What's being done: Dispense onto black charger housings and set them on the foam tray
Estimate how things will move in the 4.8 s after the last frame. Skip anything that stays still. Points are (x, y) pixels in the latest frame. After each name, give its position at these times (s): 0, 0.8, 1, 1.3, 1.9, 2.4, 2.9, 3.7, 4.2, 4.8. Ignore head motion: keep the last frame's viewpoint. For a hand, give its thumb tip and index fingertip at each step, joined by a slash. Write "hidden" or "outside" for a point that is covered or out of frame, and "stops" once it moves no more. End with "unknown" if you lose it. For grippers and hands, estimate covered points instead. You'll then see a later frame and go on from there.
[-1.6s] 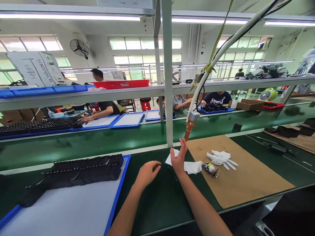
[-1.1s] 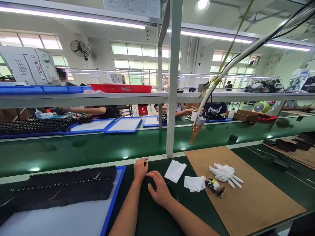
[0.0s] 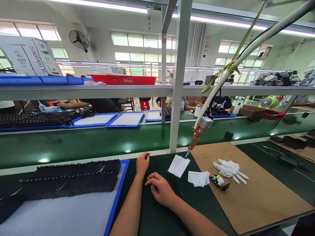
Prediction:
right hand: (154, 187)/(145, 187) (154, 188)/(144, 187) (154, 188)/(145, 187) (154, 188)/(145, 188) (153, 188)/(145, 188) (149, 190)/(144, 189) (149, 191)/(143, 189) (150, 191)/(144, 190) (151, 191)/(145, 189) (156, 145)/(157, 141)

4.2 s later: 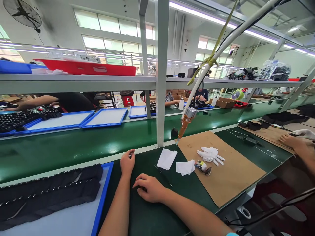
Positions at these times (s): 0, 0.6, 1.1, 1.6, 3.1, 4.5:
gold glue dispenser with blue nozzle: (186, 122) (186, 122) (186, 122) (186, 122) (186, 122) (184, 149)
black charger housing: (174, 134) (174, 134) hidden hidden (148, 181) (150, 214)
left hand: (132, 153)/(135, 151) (130, 152)/(133, 148) (129, 152)/(132, 148) (130, 153)/(133, 148) outside (153, 209)/(153, 192)
right hand: (140, 191)/(133, 189) (142, 142)/(143, 138) (145, 134)/(146, 130) unknown

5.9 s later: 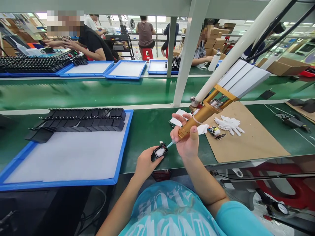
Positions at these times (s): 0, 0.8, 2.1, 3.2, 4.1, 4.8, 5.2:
gold glue dispenser with blue nozzle: (203, 114) (203, 114) (202, 109) (214, 78) stops
black charger housing: (159, 152) (159, 153) (156, 146) stops
black tweezers: (172, 125) (172, 125) hidden (172, 128) (174, 138) (174, 141) (175, 141)
left hand: (161, 156)/(160, 148) (162, 156)/(158, 149) (159, 149)/(155, 143) (157, 151)/(156, 142) stops
right hand: (193, 125)/(184, 117) (193, 125)/(184, 118) (191, 125)/(190, 114) (176, 131)/(170, 129) (169, 139)/(171, 143) (166, 147)/(168, 150) (168, 146)/(167, 148)

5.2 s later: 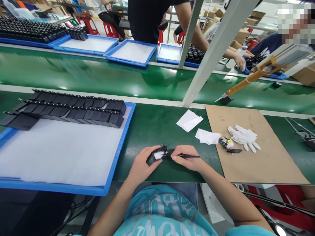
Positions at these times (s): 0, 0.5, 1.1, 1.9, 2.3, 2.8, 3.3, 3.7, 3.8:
gold glue dispenser with blue nozzle: (253, 77) (253, 77) (253, 77) (253, 77) (253, 77) (231, 89) (222, 87) (222, 87) (220, 89)
black charger housing: (158, 155) (157, 152) (159, 153) (160, 151) (159, 152) (157, 154) (141, 166) (128, 168) (125, 163)
black tweezers: (185, 156) (186, 140) (180, 143) (176, 144) stops
left hand: (160, 159)/(160, 147) (156, 150)/(157, 140) (164, 153)/(166, 148) (166, 149)/(166, 152) (166, 152)/(168, 145) (156, 145)/(159, 139) (130, 154)/(143, 144) (120, 153)/(134, 143) (120, 149)/(133, 142)
right hand: (174, 158)/(172, 159) (184, 139)/(181, 136) (178, 141)/(172, 136) (243, 110)/(266, 100) (237, 96)/(252, 84) (211, 94)/(217, 86) (198, 87)/(204, 83) stops

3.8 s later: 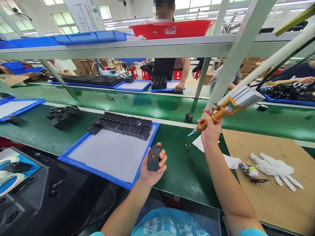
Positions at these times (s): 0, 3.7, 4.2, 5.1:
gold glue dispenser with blue nozzle: (219, 115) (212, 114) (222, 115) (211, 115)
black charger housing: (154, 159) hidden hidden (165, 153)
right hand: (205, 113)/(211, 111) (186, 119)/(195, 112) (192, 121)/(202, 111) (197, 119)/(196, 112)

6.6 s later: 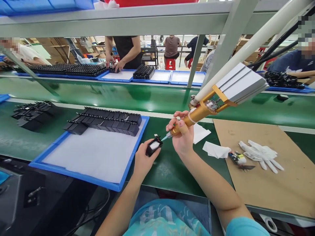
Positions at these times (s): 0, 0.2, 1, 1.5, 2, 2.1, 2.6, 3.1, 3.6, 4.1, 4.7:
black charger housing: (154, 146) (155, 145) (157, 146) (161, 147) (159, 147) (158, 150) (158, 149) (159, 154) (161, 157) (162, 155) (162, 154)
left hand: (159, 149)/(155, 140) (160, 148)/(155, 139) (162, 149)/(158, 140) (166, 150)/(162, 140) (163, 149)/(159, 143) (162, 152)/(159, 145) (162, 148)/(164, 142) (163, 154)/(166, 148) (166, 156)/(168, 151) (164, 153)/(167, 151) (166, 154)/(165, 151)
right hand: (179, 121)/(182, 115) (178, 122)/(180, 118) (179, 127)/(182, 117) (178, 128)/(179, 124) (184, 128)/(183, 118) (182, 126)/(184, 116) (181, 118)/(186, 112) (180, 117)/(185, 111) stops

